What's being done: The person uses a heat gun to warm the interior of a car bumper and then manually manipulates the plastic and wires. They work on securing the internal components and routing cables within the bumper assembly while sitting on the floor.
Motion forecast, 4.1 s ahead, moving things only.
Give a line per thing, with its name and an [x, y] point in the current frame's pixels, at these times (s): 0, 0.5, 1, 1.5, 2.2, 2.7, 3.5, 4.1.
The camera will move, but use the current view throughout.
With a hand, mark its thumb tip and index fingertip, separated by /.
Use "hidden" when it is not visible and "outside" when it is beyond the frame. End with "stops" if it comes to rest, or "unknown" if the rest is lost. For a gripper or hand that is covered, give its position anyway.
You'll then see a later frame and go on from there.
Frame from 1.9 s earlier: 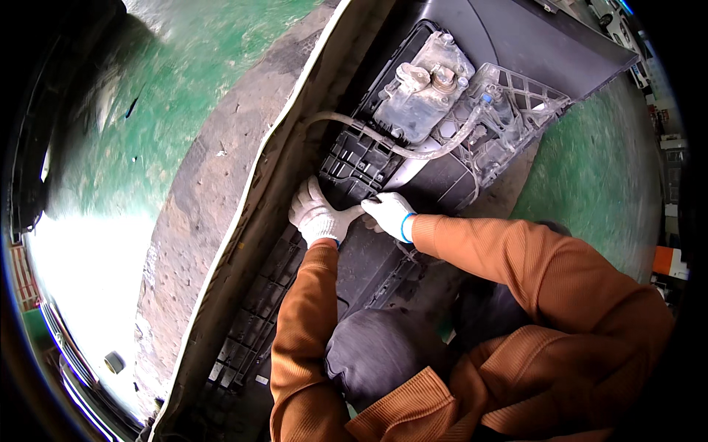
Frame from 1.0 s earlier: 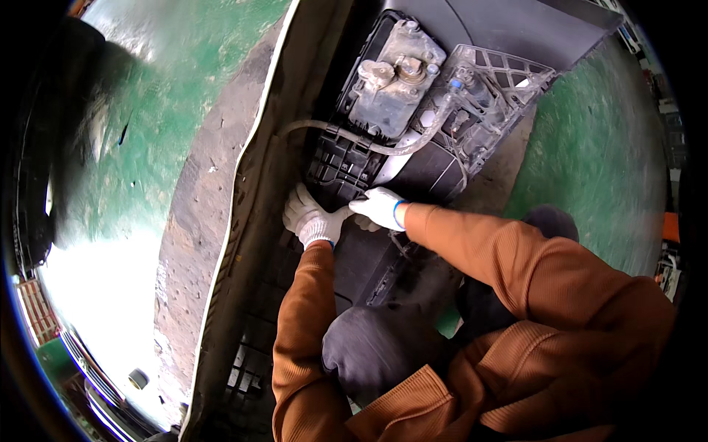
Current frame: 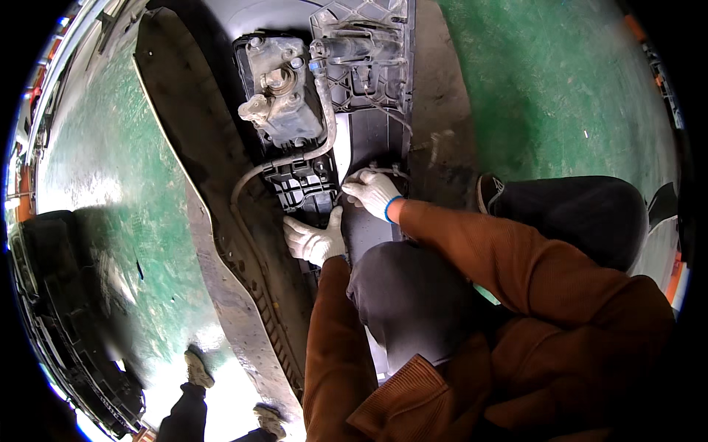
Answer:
gray wiring harness: [382, 170] [373, 162] [370, 172] [370, 176] [368, 174] [370, 174] [356, 160] [362, 161]
right hand: [342, 186]/[343, 186] [340, 191]/[339, 190] [345, 188]/[343, 184] [345, 196]/[347, 190] [344, 193]/[345, 194] [347, 199]/[348, 194] [351, 172]/[347, 170] [376, 158]/[371, 141]

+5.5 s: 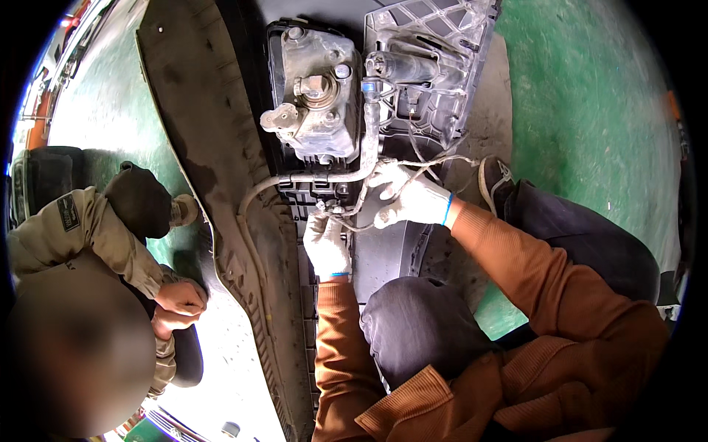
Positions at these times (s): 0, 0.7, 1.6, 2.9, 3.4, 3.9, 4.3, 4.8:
gray wiring harness: [365, 190] [363, 194] [358, 206] [339, 184] [334, 181] [338, 179] [344, 184] [371, 187]
left hand: [334, 213]/[333, 206] [339, 205]/[336, 204] [331, 208]/[316, 202] [304, 210]/[302, 207] [306, 206]/[305, 205] [306, 207]/[302, 206] [315, 227]/[303, 215] [335, 213]/[299, 188]
right hand: [377, 223]/[369, 176] [355, 183]/[350, 178] [355, 187]/[352, 183] [354, 148]/[345, 127] [344, 139]/[343, 142] [340, 143]/[340, 145] [368, 189]/[357, 163] [395, 189]/[380, 180]

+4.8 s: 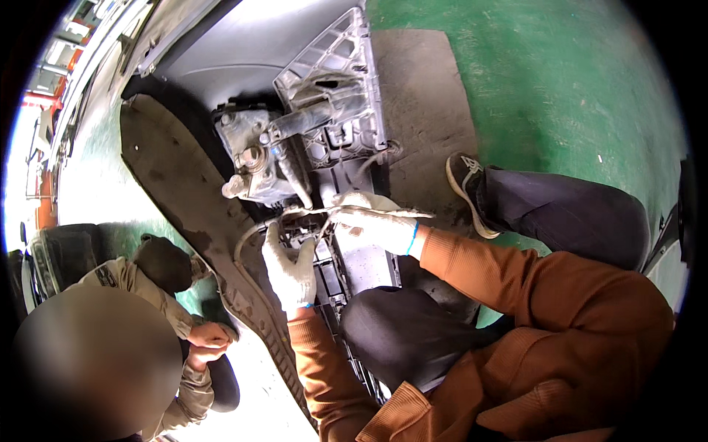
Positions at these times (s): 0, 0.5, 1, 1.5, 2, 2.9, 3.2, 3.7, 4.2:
gray wiring harness: [330, 212] [304, 271] [243, 236] [342, 248] [341, 197] [303, 272] [307, 272] [300, 241] [306, 253]
left hand: [307, 241]/[276, 227] [276, 271]/[281, 261] [371, 225]/[336, 197] [354, 227]/[356, 212] [367, 218]/[368, 208] [297, 288]/[280, 284] [270, 254]/[259, 247] [272, 242]/[271, 238] [277, 245]/[272, 243]
right hand: [345, 210]/[334, 205] [324, 278]/[302, 264] [248, 203]/[264, 208] [345, 253]/[335, 265] [403, 136]/[397, 139] [338, 257]/[340, 259] [334, 263]/[337, 265] [316, 230]/[318, 240] [322, 252]/[317, 252]

